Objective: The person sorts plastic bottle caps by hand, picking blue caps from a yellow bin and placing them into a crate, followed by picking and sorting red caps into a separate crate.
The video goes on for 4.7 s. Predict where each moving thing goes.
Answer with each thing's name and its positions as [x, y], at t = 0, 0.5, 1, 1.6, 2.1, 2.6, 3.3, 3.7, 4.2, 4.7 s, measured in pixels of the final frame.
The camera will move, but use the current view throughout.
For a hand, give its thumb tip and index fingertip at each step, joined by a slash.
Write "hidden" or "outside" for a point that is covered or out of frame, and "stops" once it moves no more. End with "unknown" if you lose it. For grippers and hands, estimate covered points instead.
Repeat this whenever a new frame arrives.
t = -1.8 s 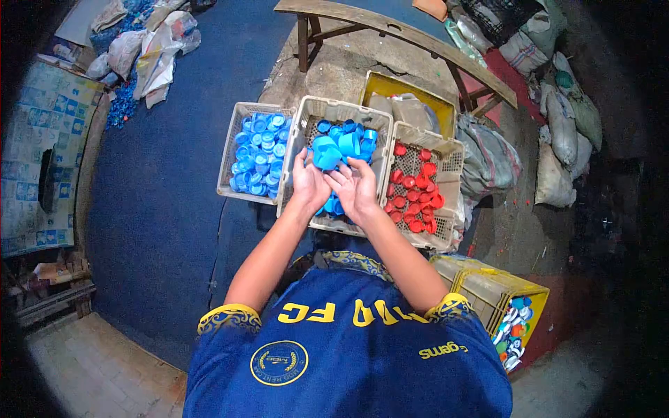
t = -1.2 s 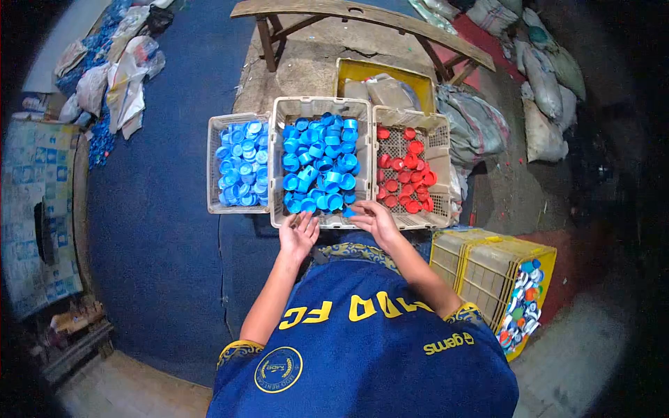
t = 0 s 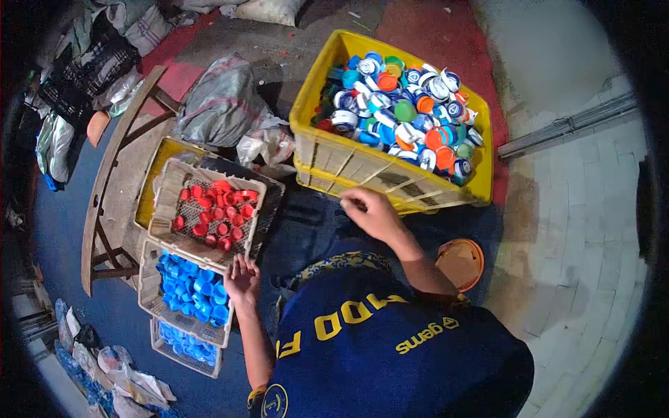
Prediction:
blue cap with a hole: hidden [377, 131] [378, 121] [347, 135] [312, 138] [310, 122] [308, 121] [298, 128] [305, 118] [311, 115]
deep blue cap: hidden hidden hidden hidden hidden [343, 63] [319, 107] [308, 113] [315, 104] [319, 100]
wide sky-blue cap: [351, 78] [351, 78] [351, 78] [351, 78] [351, 78] [351, 78] [351, 78] [351, 71] [351, 59] [353, 83]
left hand: [228, 265]/[235, 256] [317, 186]/[326, 179] [315, 153]/[327, 151] [338, 114]/[348, 115] [297, 120]/[311, 120] [289, 109]/[308, 101] [285, 106]/[300, 94] [277, 114]/[289, 102] [286, 103]/[301, 93] [292, 99]/[307, 89]
right hand: [344, 206]/[344, 197] [384, 137]/[380, 123] [378, 128]/[379, 120] [370, 103]/[369, 95] [352, 64]/[347, 59] [349, 72]/[352, 72] [344, 74]/[345, 70] [336, 78]/[335, 70] [356, 62]/[362, 54] [360, 88]/[361, 71]

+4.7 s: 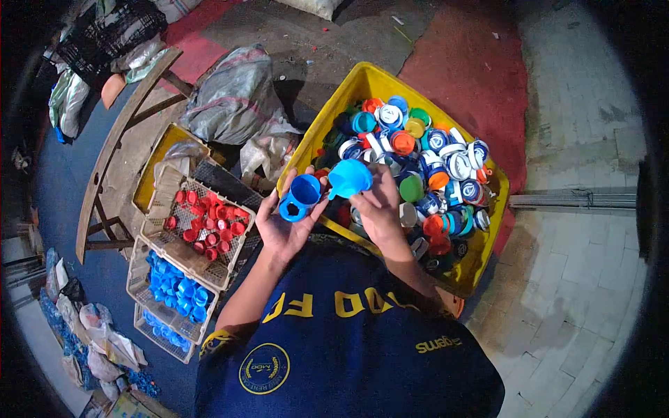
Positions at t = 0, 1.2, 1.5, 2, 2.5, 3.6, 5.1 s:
blue cap with a hole: [292, 209] [281, 219] [270, 222] [277, 210] [286, 213] [280, 222] hidden
deep blue cap: [305, 190] [288, 200] [276, 202] [281, 192] [292, 196] [286, 204] [216, 341]
wide sky-blue cap: [350, 178] [281, 237] [271, 240] [277, 228] [286, 232] [283, 239] [235, 353]
teal cap: hidden hidden hidden [376, 137] [362, 171] [355, 173] [355, 173]
sky-blue cap: hidden hidden hidden [385, 127] [379, 165] [388, 179] [234, 337]
left hand: [272, 190]/[297, 168] [256, 203]/[279, 181] [245, 207]/[265, 185] [252, 195]/[273, 174] [264, 197]/[286, 177] [260, 206]/[279, 185] [207, 350]/[207, 330]
right hand: [352, 198]/[363, 165] [352, 123]/[356, 107] [356, 130]/[358, 110] [376, 128]/[381, 113] [364, 160]/[371, 157] [364, 178]/[380, 162] [229, 330]/[221, 319]

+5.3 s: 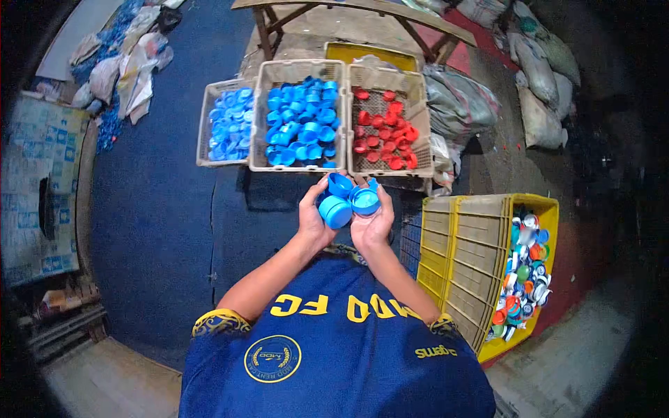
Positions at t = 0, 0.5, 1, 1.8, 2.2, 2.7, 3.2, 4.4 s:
deep blue cap: [340, 185] [288, 145] hidden hidden hidden hidden hidden hidden
wide sky-blue cap: [336, 212] [292, 166] [269, 105] hidden hidden hidden hidden hidden
sky-blue cap: [364, 201] [312, 148] hidden hidden hidden hidden hidden hidden
left hand: [323, 179]/[339, 171] [273, 142]/[286, 137] [248, 117]/[269, 113] [285, 147]/[295, 147] [343, 159]/[352, 164] [446, 216]/[450, 220] [498, 245]/[500, 251] [521, 244]/[519, 251]
right hand: [384, 186]/[370, 177] [321, 131]/[308, 132] [305, 84]/[302, 102] [373, 158]/[365, 158] [426, 235]/[422, 231] [501, 285]/[502, 281] [512, 300]/[517, 302] [523, 301]/[525, 304]

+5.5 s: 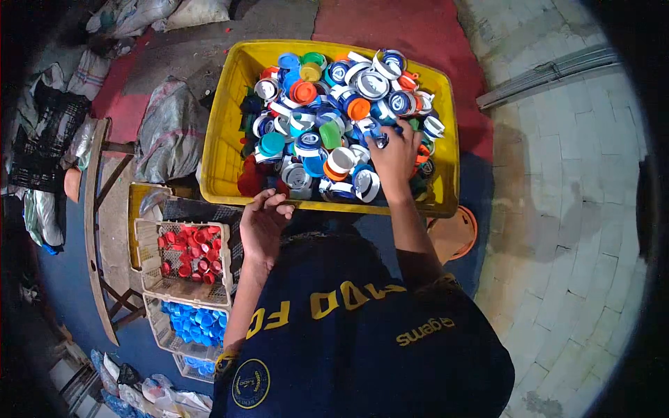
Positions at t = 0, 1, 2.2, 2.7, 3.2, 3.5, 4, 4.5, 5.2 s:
flat light blue cap: hidden hidden [360, 158] [357, 163] [297, 177] [297, 176] [293, 174] [296, 172] [320, 171]
flat light blue labelled cap: hidden hidden [341, 149] [341, 149] [341, 149] [341, 149] [355, 151] [381, 157] [358, 166]
left hand: [258, 198]/[272, 191] [257, 199]/[271, 193] [336, 179]/[333, 168] [347, 161]/[356, 153] [277, 183]/[294, 169] [278, 182]/[291, 153] [274, 182]/[292, 154] [279, 176]/[296, 153] [339, 166]/[332, 159]
right hand: [373, 139]/[383, 130] [375, 152]/[371, 128] [357, 171]/[367, 139] [373, 183]/[377, 152] [382, 157]/[398, 158] [348, 153]/[363, 153] [367, 154]/[375, 152] [387, 158]/[378, 143] [367, 164]/[361, 147]

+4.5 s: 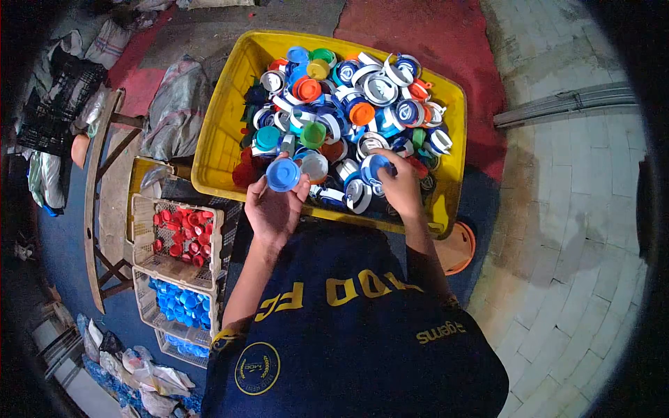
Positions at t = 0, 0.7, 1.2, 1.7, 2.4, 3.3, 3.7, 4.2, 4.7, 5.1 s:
flat light blue cap: [282, 175] [308, 177] [298, 183] [296, 187] [271, 192] [239, 187] [225, 178] [214, 169] [201, 175] [198, 176]
flat light blue labelled cap: [376, 168] [349, 175] [329, 179] [325, 172] [308, 180] [245, 202] [228, 193] [218, 185] [205, 192] [201, 193]
flat light blue labelled cap: [298, 54] [298, 54] [298, 54] [298, 54] [298, 54] [291, 55] [284, 57] [240, 155] [234, 162] [229, 163]
left hand: [263, 177]/[285, 155] [326, 174]/[322, 165] [316, 180]/[308, 171] [310, 181]/[298, 174] [289, 180]/[282, 172] [221, 182]/[237, 164] [206, 176]/[225, 158] [193, 164]/[216, 139] [182, 168]/[207, 143] [181, 169]/[204, 144]
right hand: [383, 170]/[376, 153] [360, 174]/[356, 155] [340, 182]/[341, 161] [343, 171]/[345, 164] [316, 185]/[311, 170] [293, 50]/[295, 50] [280, 56]/[285, 47] [243, 181]/[236, 165] [292, 73]/[292, 70] [290, 79]/[290, 73]

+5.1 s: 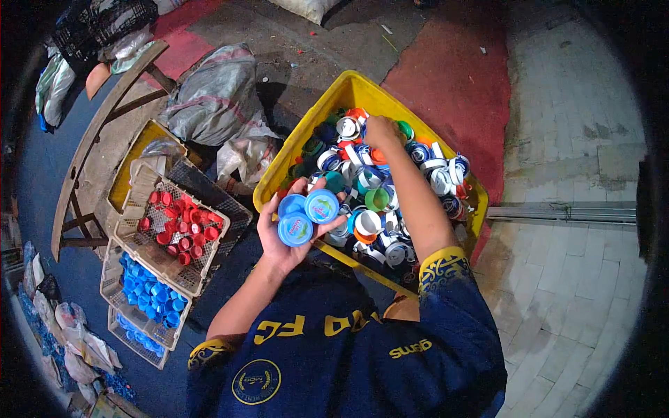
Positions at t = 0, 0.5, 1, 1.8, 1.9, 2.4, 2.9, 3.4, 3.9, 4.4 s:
flat light blue cap: [292, 208] [291, 201] [288, 214] [219, 335] [206, 357] [171, 398] hidden hidden hidden hidden
flat light blue labelled cap: [295, 229] [295, 222] [290, 236] [231, 347] [219, 366] [181, 401] [141, 388] hidden hidden hidden
flat light blue labelled cap: [321, 206] [319, 199] [312, 209] [228, 332] [213, 353] [166, 396] hidden hidden hidden hidden
flat light blue labelled cap: hidden [356, 184] [315, 229] [245, 338] [230, 355] [177, 394] [132, 380] hidden hidden hidden
left hand: [274, 192]/[307, 177] [272, 190]/[304, 173] [274, 204]/[306, 185] [202, 333]/[219, 316] [191, 355]/[201, 338] [165, 401]/[160, 386] [133, 389]/[129, 381] [129, 384]/[135, 372] [137, 368]/[139, 362] [170, 336]/[176, 334]
right hand: [371, 137]/[371, 130] [375, 179]/[367, 172] [345, 224]/[339, 214] [258, 330]/[242, 303] [236, 347]/[223, 322] [168, 391]/[161, 376] [128, 376]/[129, 373] [126, 370]/[130, 368] [141, 359]/[143, 359] [227, 348]/[224, 343]

